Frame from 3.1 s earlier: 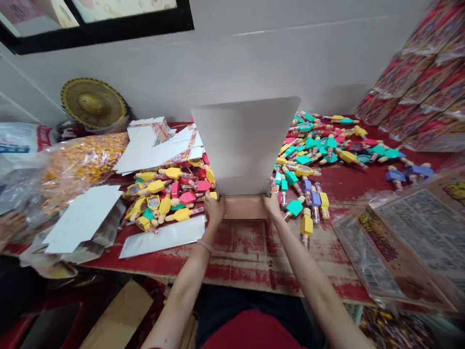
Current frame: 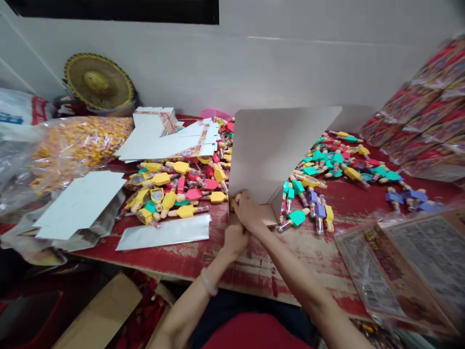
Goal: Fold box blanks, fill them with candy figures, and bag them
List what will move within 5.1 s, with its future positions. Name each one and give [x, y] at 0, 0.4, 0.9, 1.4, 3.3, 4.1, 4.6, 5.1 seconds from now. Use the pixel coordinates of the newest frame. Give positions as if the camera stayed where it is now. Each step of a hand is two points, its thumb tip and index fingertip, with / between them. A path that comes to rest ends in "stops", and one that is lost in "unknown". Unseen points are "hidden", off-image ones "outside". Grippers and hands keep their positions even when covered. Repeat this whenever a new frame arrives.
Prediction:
cardboard display box with white lid: [260, 174] [248, 169] [253, 172] [259, 173] [254, 171] [253, 172] [254, 174] [252, 176]
yellow candy figure: [329, 214] [329, 214] [336, 207] [244, 219] hidden [238, 221] stops
green candy figure: [297, 218] [297, 218] [297, 218] [297, 218] [297, 218] [293, 216] [281, 225] [248, 207]
right hand: [234, 196]/[240, 194] [265, 203]/[268, 193] [341, 214]/[340, 212] [258, 223]/[247, 217] unknown

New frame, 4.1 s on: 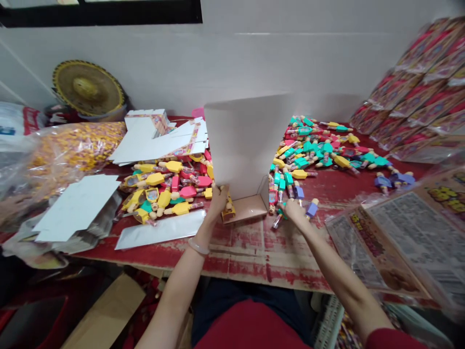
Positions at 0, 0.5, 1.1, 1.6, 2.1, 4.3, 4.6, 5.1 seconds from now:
cardboard display box with white lid: [242, 167] [242, 169] [240, 170] [240, 169] [238, 178] hidden [243, 165] [243, 166]
green candy figure: [284, 207] [274, 219] [243, 207] [236, 204] [228, 200] stops
green candy figure: hidden hidden hidden hidden hidden hidden [278, 210] [242, 219]
right hand: [281, 201]/[289, 201] [274, 205]/[271, 197] [245, 197]/[239, 195] [235, 193]/[230, 185] [280, 183]/[282, 180] unknown

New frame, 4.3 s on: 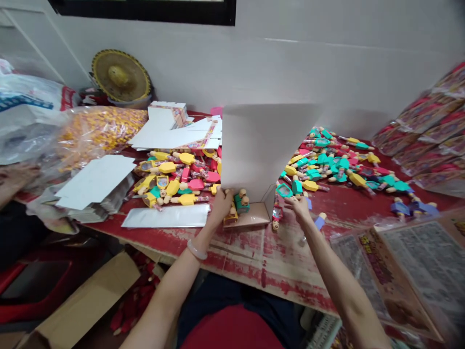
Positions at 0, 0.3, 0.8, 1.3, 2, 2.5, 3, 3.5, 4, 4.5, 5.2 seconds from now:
cardboard display box with white lid: hidden [253, 166] [254, 168] [253, 167] [238, 169] [236, 170] [232, 167] [233, 165] [230, 163] [232, 169] [64, 227]
green candy figure: hidden [283, 215] [245, 219] [245, 228] [236, 214] stops
red candy figure: [276, 215] hidden hidden hidden [284, 221] [266, 214] [248, 206] [244, 198] hidden hidden [162, 232]

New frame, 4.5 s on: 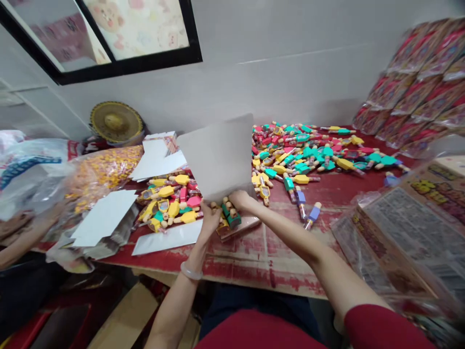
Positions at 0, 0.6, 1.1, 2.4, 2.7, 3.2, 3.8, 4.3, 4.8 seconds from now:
cardboard display box with white lid: [221, 179] [84, 259] [84, 248] [189, 190] stops
red candy figure: hidden hidden hidden [257, 199] [231, 217] [223, 219] [219, 216] hidden hidden
red candy figure: hidden hidden hidden hidden [253, 205] [253, 205] [255, 207] [221, 203] [221, 208]
left hand: [220, 202]/[212, 197] [119, 279]/[117, 296] [117, 269]/[118, 276] [199, 224]/[185, 213] [209, 224]/[209, 211] [220, 222]/[221, 210] [214, 216]/[216, 215] [224, 218]/[224, 220] [218, 217]/[219, 212]
right hand: [236, 207]/[234, 205] [188, 196]/[187, 187] [203, 207]/[192, 195] [253, 205]/[261, 199] [227, 222]/[230, 217] [222, 229]/[223, 219] [258, 206]/[255, 204] [239, 206]/[230, 204] [228, 208]/[223, 207]

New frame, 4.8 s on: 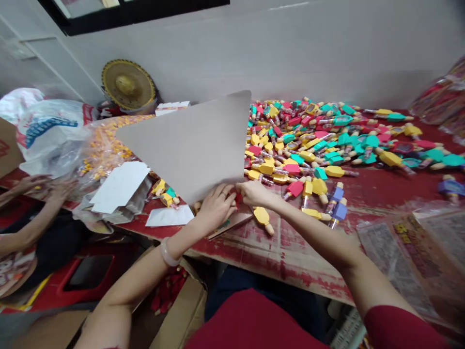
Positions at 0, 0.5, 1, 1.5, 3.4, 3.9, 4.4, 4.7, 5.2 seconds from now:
cardboard display box with white lid: [200, 170] [197, 167] [200, 171] [197, 168] [236, 157] [229, 159] stops
red candy figure: [239, 196] [233, 193] [236, 195] [236, 195] hidden [247, 185] stops
left hand: [233, 204]/[234, 199] [233, 202]/[233, 201] [232, 205]/[232, 204] [232, 206]/[231, 203] [218, 191]/[203, 176] stops
right hand: [244, 195]/[239, 194] [239, 191]/[234, 191] [237, 197]/[235, 194] [241, 191]/[236, 184] unknown

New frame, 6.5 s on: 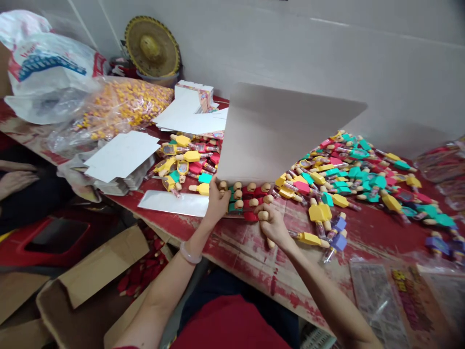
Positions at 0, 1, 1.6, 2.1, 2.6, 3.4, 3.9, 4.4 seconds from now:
cardboard display box with white lid: [258, 155] [248, 155] [246, 154] [249, 154] [245, 158] [244, 157] [246, 153] [245, 147]
red candy figure: [252, 216] [250, 204] [250, 205] [250, 205] [250, 205] [250, 205] [250, 205] hidden
purple candy figure: [340, 225] [340, 225] [340, 225] [340, 225] [340, 225] [339, 220] [338, 216] [283, 251]
left hand: [229, 190]/[219, 172] [228, 188]/[219, 172] [227, 187]/[218, 171] [227, 188]/[218, 172] [228, 187]/[218, 171] [226, 188]/[218, 171] [229, 185]/[214, 168] [252, 198]/[255, 196]
right hand: [262, 220]/[254, 213] [247, 206]/[251, 189] [268, 236]/[269, 222] [265, 241]/[270, 228] [291, 237]/[299, 228] unknown

